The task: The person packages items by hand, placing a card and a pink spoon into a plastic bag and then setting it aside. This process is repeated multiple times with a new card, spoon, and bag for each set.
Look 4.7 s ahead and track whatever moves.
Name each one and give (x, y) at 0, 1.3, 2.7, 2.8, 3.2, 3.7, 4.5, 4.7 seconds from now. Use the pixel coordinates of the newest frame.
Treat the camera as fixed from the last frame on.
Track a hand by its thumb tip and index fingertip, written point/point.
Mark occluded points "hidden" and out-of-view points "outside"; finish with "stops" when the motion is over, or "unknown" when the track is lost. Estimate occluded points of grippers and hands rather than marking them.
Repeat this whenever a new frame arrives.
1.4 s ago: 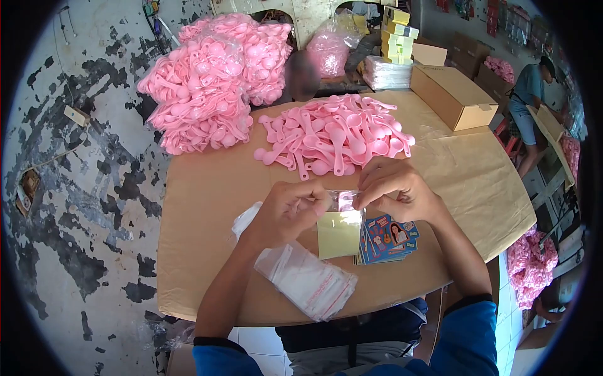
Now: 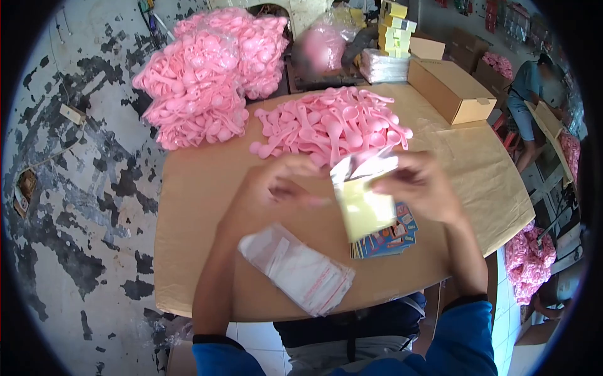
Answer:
clear plastic bag: hidden (291, 271) (316, 197) (324, 187) (332, 186) (314, 185) (307, 181) (304, 177)
blue picture card with yellow back: (392, 228) (392, 228) (392, 228) (392, 228) (392, 228) (392, 228) (389, 219) (383, 192)
left hand: (313, 201)/(310, 171) (287, 245)/(285, 233) (265, 195)/(282, 154) (293, 183)/(314, 157) (324, 185)/(337, 184) (330, 181)/(327, 168) (314, 165)/(321, 165) (306, 162)/(318, 163)
right hand: (374, 189)/(368, 171) (299, 257)/(301, 235) (329, 183)/(325, 187) (334, 173)/(331, 180) (341, 173)/(335, 166) (345, 197)/(341, 190) (394, 215)/(397, 202) (389, 191)/(387, 185)

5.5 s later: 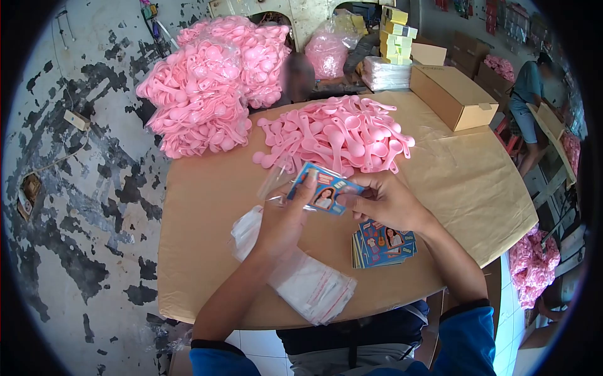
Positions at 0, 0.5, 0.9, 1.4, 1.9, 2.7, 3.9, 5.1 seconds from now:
clear plastic bag: (301, 186) (309, 193) (303, 195) (294, 183) (294, 181) (303, 185) (313, 177) (315, 210)
blue picture card with yellow back: (325, 190) (311, 192) (285, 198) (263, 183) (266, 182) (276, 187) (313, 196) (312, 231)
pink plastic spoon: hidden hidden hidden (398, 131) (409, 111) (330, 187) (310, 186) (313, 209)
left hand: (310, 178)/(323, 179) (282, 171)/(307, 147) (329, 208)/(312, 169) (296, 176)/(279, 156) (299, 175)/(285, 152) (309, 184)/(295, 158) (327, 199)/(325, 171) (303, 187)/(306, 165)
right hand: (343, 201)/(335, 196) (335, 190)/(330, 193) (352, 169)/(342, 191) (404, 129)/(400, 124) (418, 128)/(415, 122) (359, 190)/(345, 185) (311, 146)/(317, 145) (318, 174)/(318, 165)

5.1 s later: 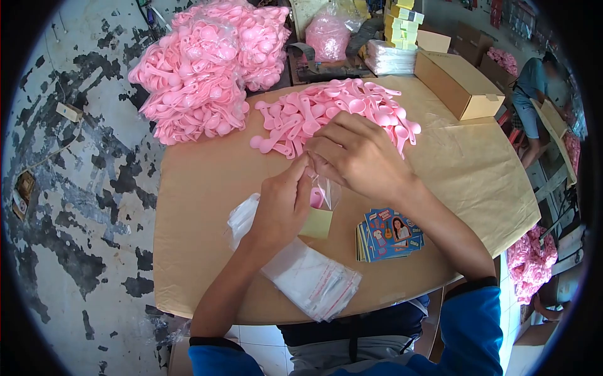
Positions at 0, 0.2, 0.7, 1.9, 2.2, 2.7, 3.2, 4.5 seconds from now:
clear plastic bag: (318, 199) (320, 196) (311, 188) (334, 197) (337, 203) (337, 207) (337, 213) (398, 170)
blue picture card with yellow back: (316, 223) (317, 216) (311, 202) (332, 209) (336, 210) (335, 214) (336, 221) (398, 184)
pink plastic spoon: (317, 198) (321, 191) (310, 176) (335, 180) (336, 185) (338, 188) (341, 194) hidden
left hand: (306, 174)/(308, 150) (303, 167)/(307, 148) (302, 157)/(311, 152) (319, 167)/(330, 160) (325, 175)/(335, 165) (317, 184)/(328, 182) (310, 194)/(325, 199) (316, 202)/(310, 175)
right hand: (323, 160)/(323, 150) (332, 139)/(334, 134) (456, 139)/(453, 136) (346, 179)/(338, 165) (349, 180)/(338, 166) (365, 186)/(351, 185) (369, 197)/(358, 198) (416, 155)/(410, 138)

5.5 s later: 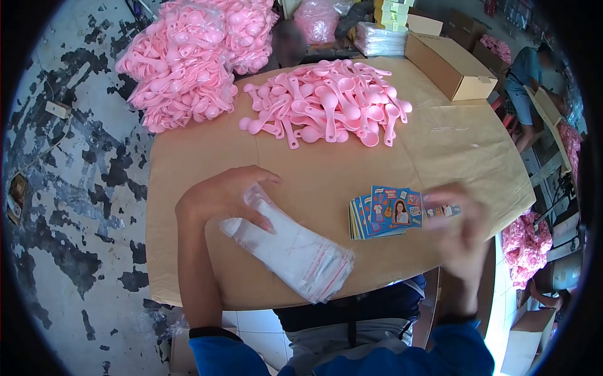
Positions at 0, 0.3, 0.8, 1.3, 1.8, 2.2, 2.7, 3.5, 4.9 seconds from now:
clear plastic bag: (292, 246) (292, 246) (295, 239) (298, 218) (340, 153) (327, 145) (333, 130) (302, 150) (305, 156)
blue picture card with yellow back: (442, 211) (442, 211) (442, 211) (442, 211) (442, 211) (442, 211) (442, 211) (453, 178) (380, 140)
left hand: (265, 228)/(276, 183) (261, 231)/(275, 189) (262, 235)/(280, 174) (258, 236)/(274, 166) (328, 213)/(329, 176) (323, 165)/(327, 170) (332, 179)/(328, 153) (314, 140)/(326, 139) (300, 134)/(320, 131)
right hand: (440, 225)/(440, 202) (295, 236)/(305, 221) (302, 211)/(307, 213) (319, 195)/(316, 193) (355, 138)/(349, 145) (343, 132)/(339, 137) (351, 130)/(344, 136) (452, 184)/(449, 170) (380, 138)/(375, 142)

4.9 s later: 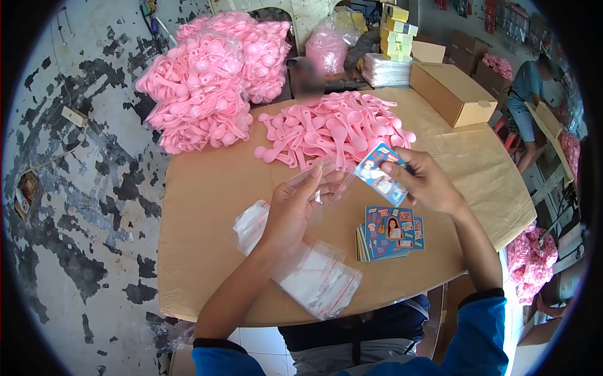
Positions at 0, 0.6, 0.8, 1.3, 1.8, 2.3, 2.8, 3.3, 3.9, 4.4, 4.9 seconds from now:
clear plastic bag: (318, 186) (300, 181) (297, 183) (306, 186) (308, 162) (297, 164) (297, 163) (320, 208) (318, 177) (330, 200) (304, 183)
blue picture card with yellow back: (383, 173) (367, 154) (362, 167) (346, 188) (342, 161) (338, 173) (340, 173) (340, 189) (336, 178) (314, 195) (286, 178)
left hand: (315, 167)/(331, 164) (297, 159)/(314, 153) (299, 162)/(313, 155) (319, 166)/(334, 159) (342, 184)/(337, 162) (305, 169)/(311, 163) (307, 168)/(312, 156) (341, 184)/(342, 174) (293, 166)/(311, 157) (344, 204)/(336, 168) (314, 176)/(301, 158)
right hand: (384, 170)/(380, 173) (370, 155)/(362, 150) (370, 167)/(363, 164) (348, 188)/(342, 171) (359, 183)/(341, 173) (360, 181)/(339, 169) (347, 185)/(342, 180) (348, 197)/(337, 181) (345, 185)/(336, 183) (342, 198)/(331, 192) (380, 149)/(372, 164)

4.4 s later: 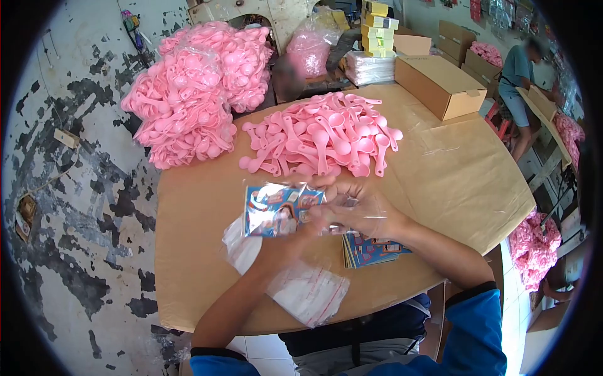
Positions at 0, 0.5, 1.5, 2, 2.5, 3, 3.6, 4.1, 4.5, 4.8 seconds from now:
clear plastic bag: (306, 211) (280, 194) (272, 189) (285, 191) (285, 190) (286, 192) (306, 164) (303, 176) (317, 171) (321, 195)
blue picture card with yellow back: (283, 210) (249, 195) (244, 188) (256, 192) (254, 193) (253, 196) (286, 174) (310, 187) (318, 191) (324, 210)
pink plastic spoon: hidden hidden (362, 161) (317, 183) (306, 184) (301, 189) (315, 159) (298, 165) (319, 164) (323, 193)
left hand: (320, 214)/(311, 178) (290, 187)/(276, 169) (269, 176)/(266, 161) (296, 187)/(282, 163) (298, 191)/(284, 169) (310, 199)/(287, 168) (305, 193)/(287, 153) (314, 195)/(305, 172) (314, 196)/(314, 183) (324, 207)/(322, 191)
right hand: (317, 209)/(309, 201) (355, 154)/(349, 170) (392, 166)/(374, 160) (344, 194)/(333, 180) (342, 180)/(337, 177) (341, 177)/(338, 182) (347, 122)/(340, 126) (297, 143)/(296, 151) (315, 114)/(314, 108) (311, 162)/(304, 149)

